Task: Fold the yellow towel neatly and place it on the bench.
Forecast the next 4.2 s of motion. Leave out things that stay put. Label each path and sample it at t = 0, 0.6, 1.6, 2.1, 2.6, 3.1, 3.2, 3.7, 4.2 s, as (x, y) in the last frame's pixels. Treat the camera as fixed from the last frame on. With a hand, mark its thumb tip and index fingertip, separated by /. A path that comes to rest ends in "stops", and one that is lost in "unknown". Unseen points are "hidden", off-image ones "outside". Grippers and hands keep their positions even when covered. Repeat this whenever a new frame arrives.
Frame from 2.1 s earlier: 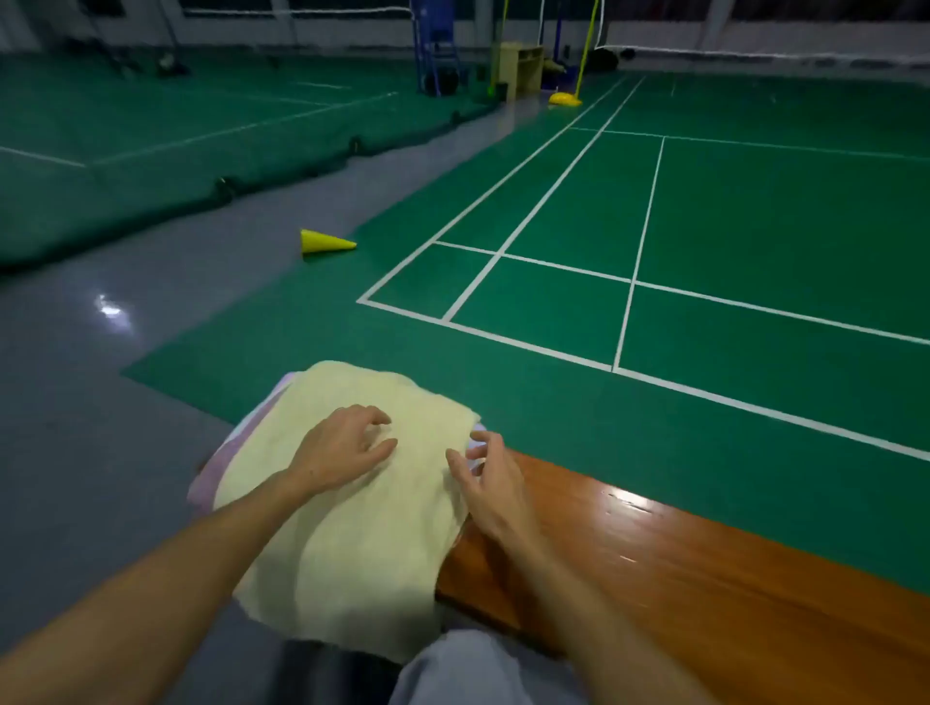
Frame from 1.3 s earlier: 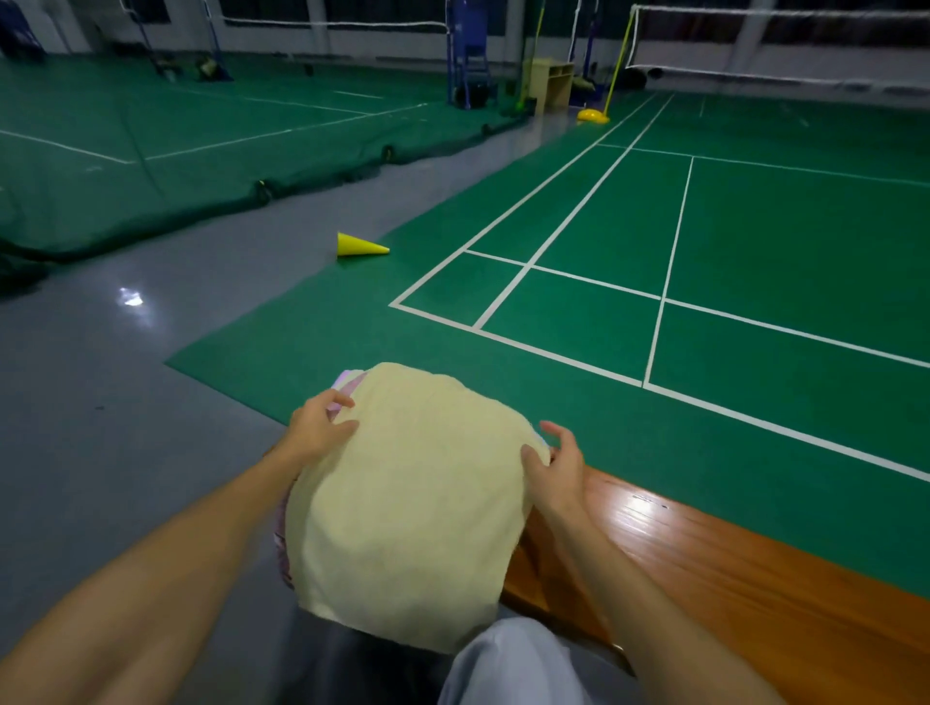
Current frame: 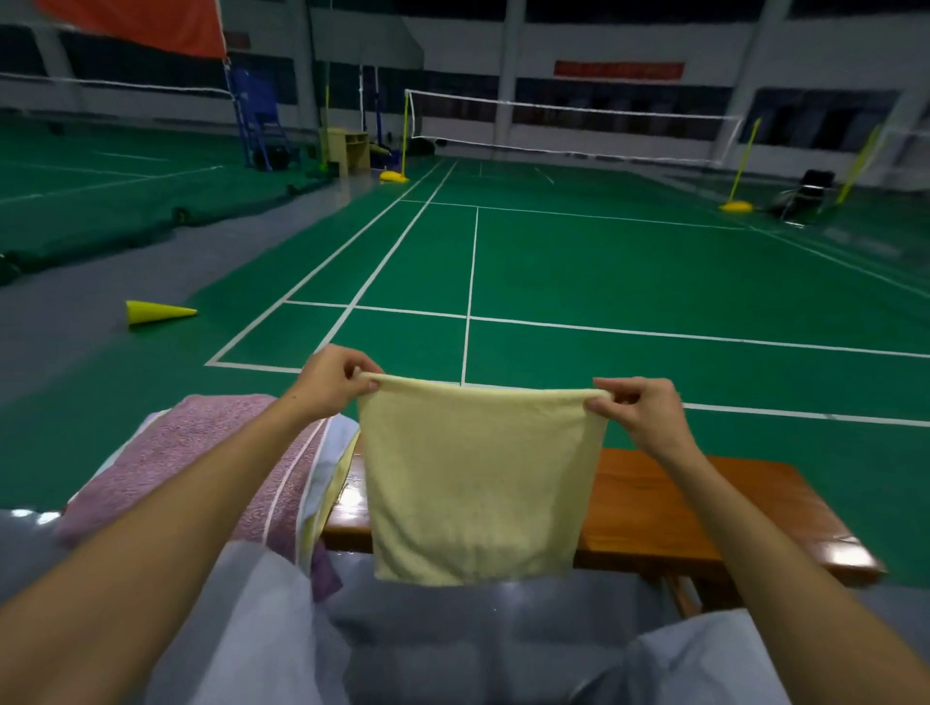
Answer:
yellow towel: (477, 480) (506, 464) (483, 496) (474, 500) (470, 499) (470, 487) (466, 484) (470, 477) (516, 444)
left hand: (375, 386)/(380, 378) (385, 319)/(386, 330) (444, 426)/(443, 426) (523, 476)/(542, 445) (508, 469)/(507, 465) (510, 454)/(490, 444) (506, 448)/(485, 438) (481, 438)/(464, 431) (480, 386)/(467, 375)
right hand: (590, 404)/(597, 387) (634, 340)/(648, 356) (567, 459)/(578, 470) (529, 478)/(540, 475) (536, 520)/(541, 513) (538, 469)/(536, 464) (524, 460)/(523, 459) (537, 451)/(532, 442) (564, 399)/(561, 382)

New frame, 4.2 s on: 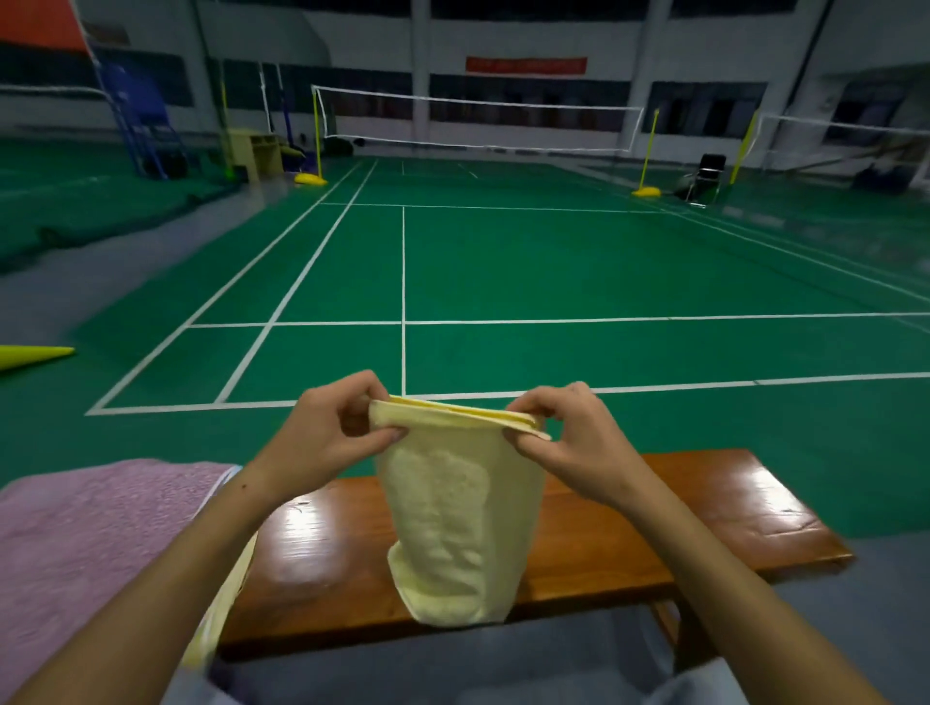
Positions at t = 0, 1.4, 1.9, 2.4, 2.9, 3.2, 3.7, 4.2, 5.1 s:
yellow towel: (458, 509) (436, 554) (434, 555) (435, 526) (444, 550) (438, 549) (436, 548) (439, 534) (437, 550)
left hand: (402, 435)/(384, 422) (392, 519)/(401, 504) (364, 660)/(401, 581) (379, 569)/(400, 557) (397, 508)/(406, 519) (400, 498)/(387, 481) (415, 569)/(417, 542) (412, 562)/(416, 554) (423, 540)/(418, 501)
right hand: (513, 436)/(507, 415) (485, 530)/(478, 517) (506, 633)/(472, 569) (494, 571)/(479, 562) (489, 499)/(487, 529) (483, 482)/(489, 468) (464, 561)/(458, 523) (467, 583)/(456, 547) (458, 541)/(454, 505)

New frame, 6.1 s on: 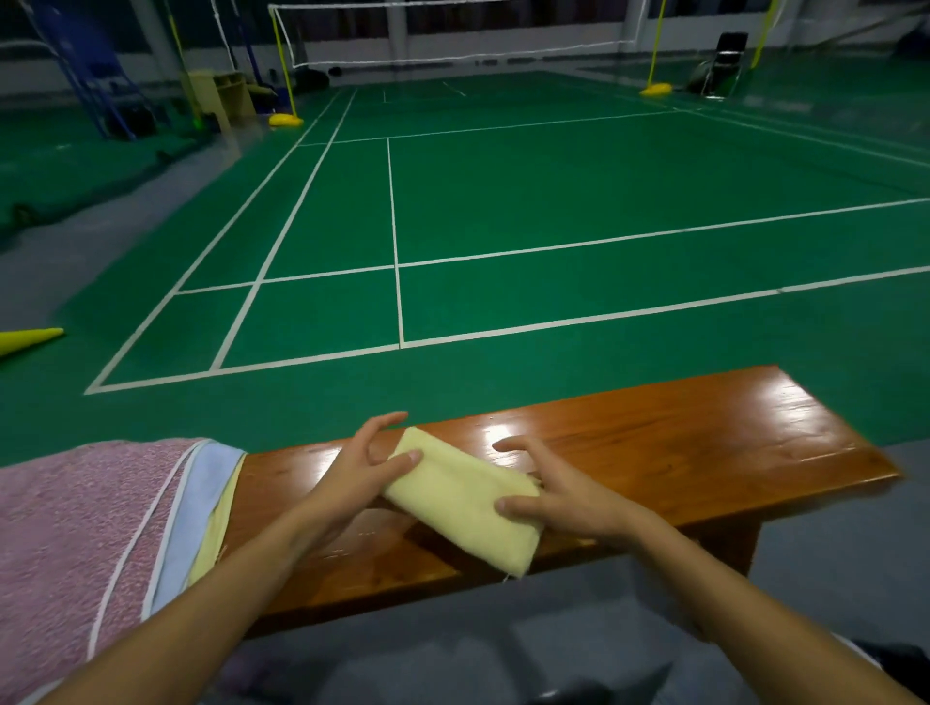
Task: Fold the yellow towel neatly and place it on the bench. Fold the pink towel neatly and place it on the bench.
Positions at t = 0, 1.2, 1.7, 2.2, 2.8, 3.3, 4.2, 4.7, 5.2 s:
yellow towel: (462, 499) (781, 412) (770, 407) stops
pink towel with leaf border: (76, 552) (76, 552) (76, 552) (76, 552) outside (308, 522) (445, 524) (408, 506) (396, 406)
left hand: (421, 455)/(413, 418) (767, 422)/(753, 393) (619, 415)/(610, 420) (213, 490)/(206, 500) (12, 559)/(6, 564) (291, 490)/(289, 472) (356, 483)/(352, 473) (274, 391)/(266, 367) (226, 275)/(203, 281)
right hand: (499, 507)/(498, 451) (807, 432)/(811, 422) (697, 426)/(697, 419) (315, 479)/(323, 478) (105, 512)/(121, 513) (424, 430)/(422, 441) (541, 444)/(536, 428) (548, 354)/(553, 319) (559, 226)/(577, 233)

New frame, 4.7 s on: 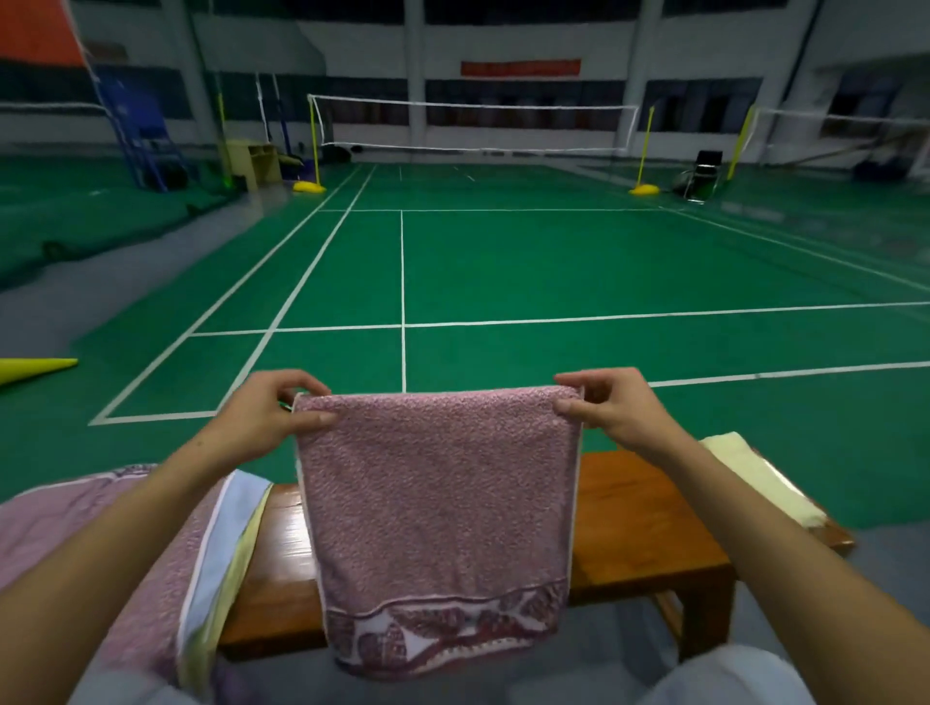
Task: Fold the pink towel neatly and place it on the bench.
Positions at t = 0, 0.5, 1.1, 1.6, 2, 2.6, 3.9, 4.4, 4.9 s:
pink towel with leaf border: (440, 523) (445, 437) (439, 484) (428, 520) (428, 546) (435, 551) (402, 561) (398, 553) (393, 542)
left hand: (335, 423)/(330, 403) (321, 330)/(303, 333) (280, 320)/(277, 352) (349, 422)/(333, 434) (348, 441)/(341, 443) (450, 503)/(454, 493) (442, 507)/(431, 506) (432, 503)/(417, 505) (409, 484)/(394, 480)
right hand: (555, 409)/(558, 382) (568, 313)/(581, 319) (601, 312)/(610, 343) (498, 415)/(520, 432) (516, 441)/(525, 432) (510, 515)/(522, 520) (478, 511)/(478, 496) (475, 511)/(472, 510) (453, 489)/(451, 485)

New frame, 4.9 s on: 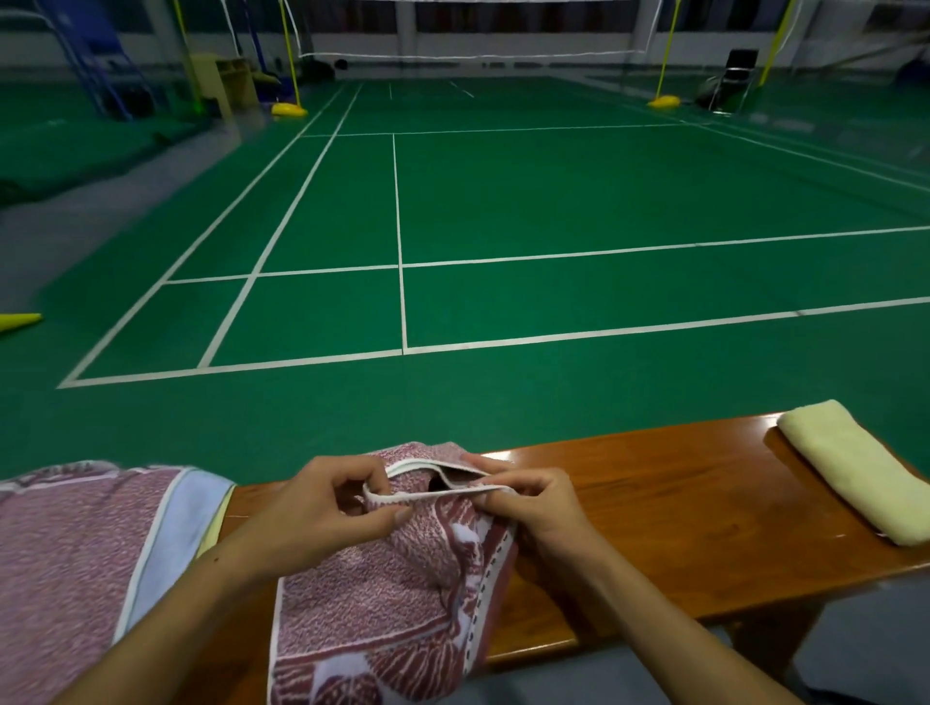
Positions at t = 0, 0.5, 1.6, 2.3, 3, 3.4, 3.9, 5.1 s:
pink towel with leaf border: (392, 581) (418, 550) (452, 573) (443, 567) (442, 582) (441, 576) (447, 592) (439, 554)
left hand: (409, 518)/(387, 510) (380, 446)/(339, 438) (316, 368)/(309, 370) (353, 444)/(353, 442) outside/(401, 610) outside/(425, 622) (391, 625)/(414, 595) (442, 584)/(411, 499)
right hand: (473, 506)/(469, 496) (503, 415)/(505, 394) (494, 350)/(517, 342) (492, 438)/(497, 428) outside/(487, 602) (515, 688)/(476, 611) (525, 598)/(494, 590) (446, 562)/(455, 483)

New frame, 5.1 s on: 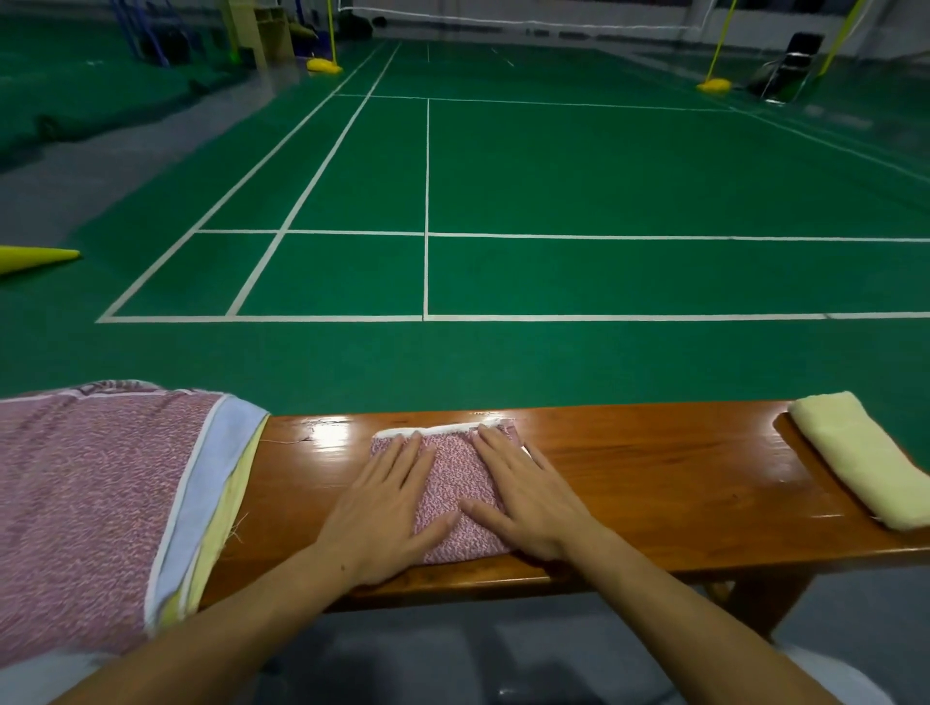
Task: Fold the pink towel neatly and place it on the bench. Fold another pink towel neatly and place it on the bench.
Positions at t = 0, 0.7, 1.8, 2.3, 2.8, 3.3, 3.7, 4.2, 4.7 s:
pink towel with leaf border: (453, 491) (451, 489) (449, 497) (450, 506) (451, 547) (517, 495) (741, 469) (899, 448) (929, 444)
left hand: (457, 512)/(433, 439) (415, 555)/(426, 513) (398, 460)/(397, 462) (437, 499)/(434, 451) (426, 549)/(405, 516) (487, 468)/(457, 448) (698, 419)/(677, 377) (894, 428)/(878, 406) (915, 422)/(884, 378)
right hand: (461, 495)/(474, 430) (482, 556)/(470, 491) (494, 461)/(506, 447) (476, 500)/(472, 451) (483, 567)/(498, 516) (569, 501)/(574, 455) (788, 488)/(778, 445) (925, 474)/outside outside

